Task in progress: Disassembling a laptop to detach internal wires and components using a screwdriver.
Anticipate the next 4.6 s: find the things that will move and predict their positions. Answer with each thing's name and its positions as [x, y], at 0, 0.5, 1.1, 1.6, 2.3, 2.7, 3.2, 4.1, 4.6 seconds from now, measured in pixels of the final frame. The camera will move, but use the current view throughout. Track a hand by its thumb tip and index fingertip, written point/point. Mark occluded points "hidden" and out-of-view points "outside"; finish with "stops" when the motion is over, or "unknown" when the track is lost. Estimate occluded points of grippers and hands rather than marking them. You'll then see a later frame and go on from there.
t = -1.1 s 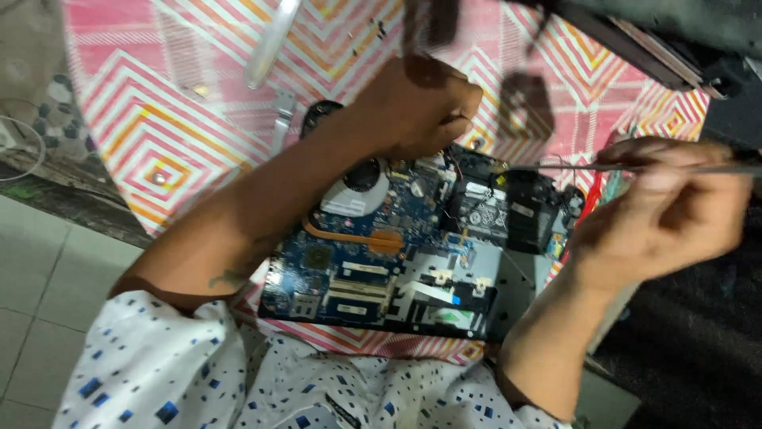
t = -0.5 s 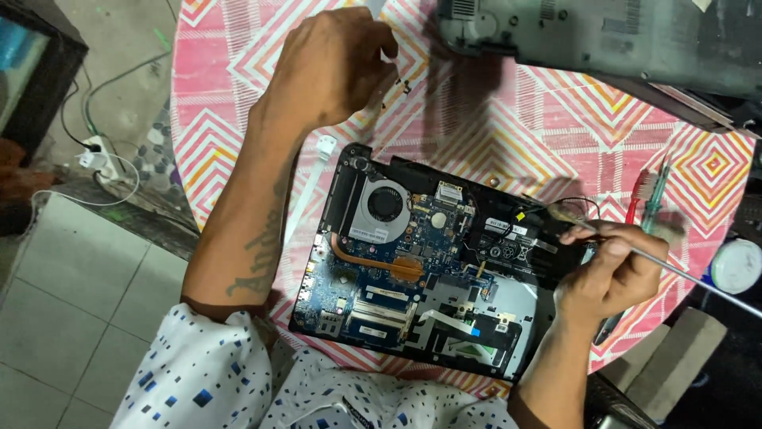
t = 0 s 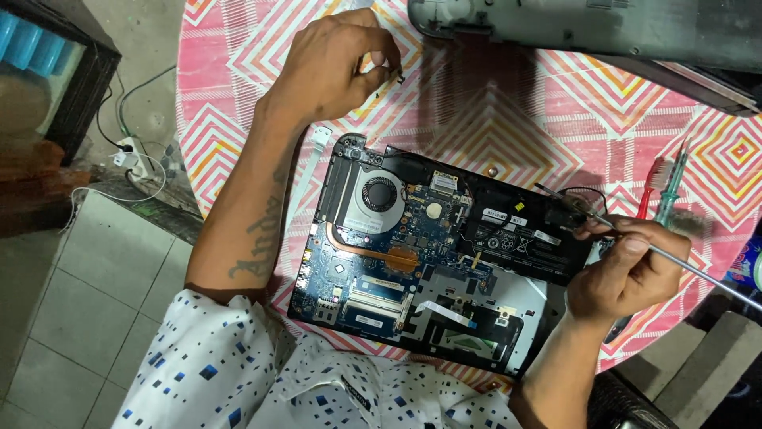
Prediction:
long metal screwdriver: [655, 249] [653, 247] [647, 242] [647, 242] [685, 266] [676, 279] [682, 279] [668, 360] [648, 373]
left hand: [379, 69]/[393, 64] [382, 73]/[387, 70] [340, 57]/[358, 58] [365, 89]/[380, 93] [466, 181]/[465, 185] [497, 195]/[492, 190] [500, 191]/[497, 191] [475, 163]/[469, 163] [474, 155]/[459, 153]
right hand: [638, 239]/[627, 234] [630, 233]/[620, 228] [631, 233]/[618, 229] [630, 231]/[617, 229] [635, 249]/[604, 238] [623, 257]/[585, 238] [627, 254]/[588, 234] [605, 334]/[590, 330] [554, 319]/[555, 325]

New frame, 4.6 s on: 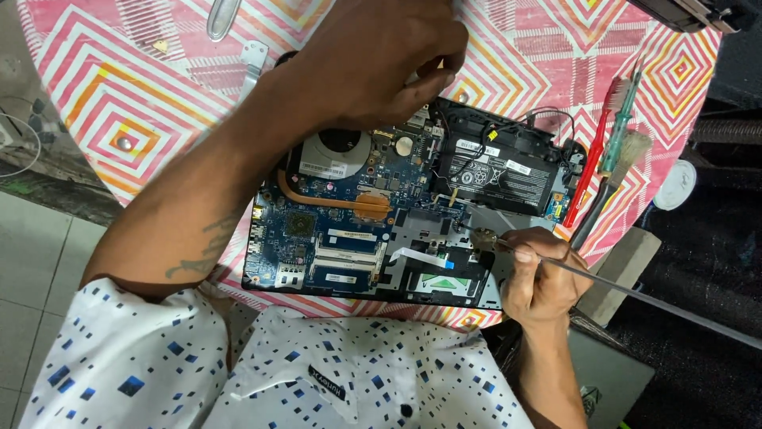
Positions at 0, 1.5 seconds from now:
long metal screwdriver: [619, 288] [672, 285]
left hand: [444, 75]/[428, 73] [582, 258]/[674, 282]
right hand: [530, 251]/[527, 257] [631, 264]/[632, 247]

